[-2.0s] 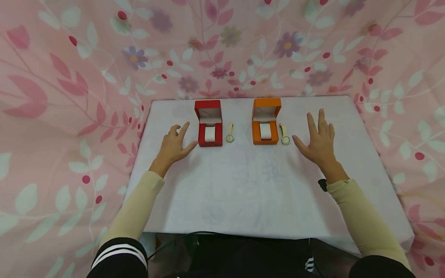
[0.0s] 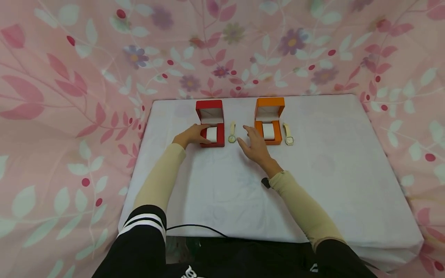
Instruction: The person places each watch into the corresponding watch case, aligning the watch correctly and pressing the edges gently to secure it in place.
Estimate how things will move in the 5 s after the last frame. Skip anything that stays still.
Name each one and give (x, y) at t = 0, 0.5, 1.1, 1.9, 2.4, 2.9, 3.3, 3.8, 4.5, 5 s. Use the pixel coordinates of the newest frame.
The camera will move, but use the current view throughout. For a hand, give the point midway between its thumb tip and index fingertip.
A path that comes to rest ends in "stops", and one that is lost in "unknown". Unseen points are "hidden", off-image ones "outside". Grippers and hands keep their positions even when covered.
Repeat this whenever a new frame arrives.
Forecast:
right hand: (239, 132) (234, 132) (231, 137) (232, 139) (232, 141) (232, 141) (232, 141) (231, 142) (233, 140) (235, 137)

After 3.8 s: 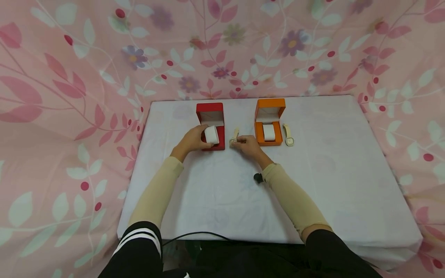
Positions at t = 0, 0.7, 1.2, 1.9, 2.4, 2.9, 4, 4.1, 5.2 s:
white watch cushion: (211, 135) (213, 137) (217, 138) (222, 138) (226, 138) (225, 136) (228, 140) stops
left hand: (210, 137) (212, 139) (215, 139) (220, 138) (222, 138) (222, 137) (225, 140) stops
right hand: (232, 143) (234, 141) (236, 138) (237, 133) (235, 131) (235, 131) (237, 136) stops

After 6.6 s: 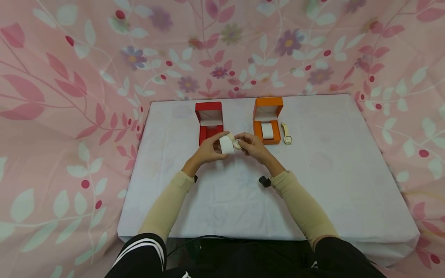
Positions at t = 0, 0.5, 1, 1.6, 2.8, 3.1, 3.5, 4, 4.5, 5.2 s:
right hand: (235, 141) (235, 145) (233, 151) (235, 152) (236, 155) stops

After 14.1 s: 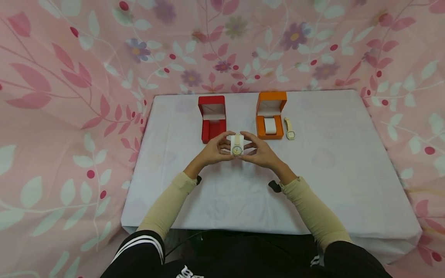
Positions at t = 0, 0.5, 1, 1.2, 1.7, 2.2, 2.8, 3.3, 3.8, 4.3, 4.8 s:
left hand: (234, 146) (235, 146) (234, 146) (234, 146) (234, 150) (234, 150) (233, 152) (232, 152) (232, 150) (231, 149) (225, 144)

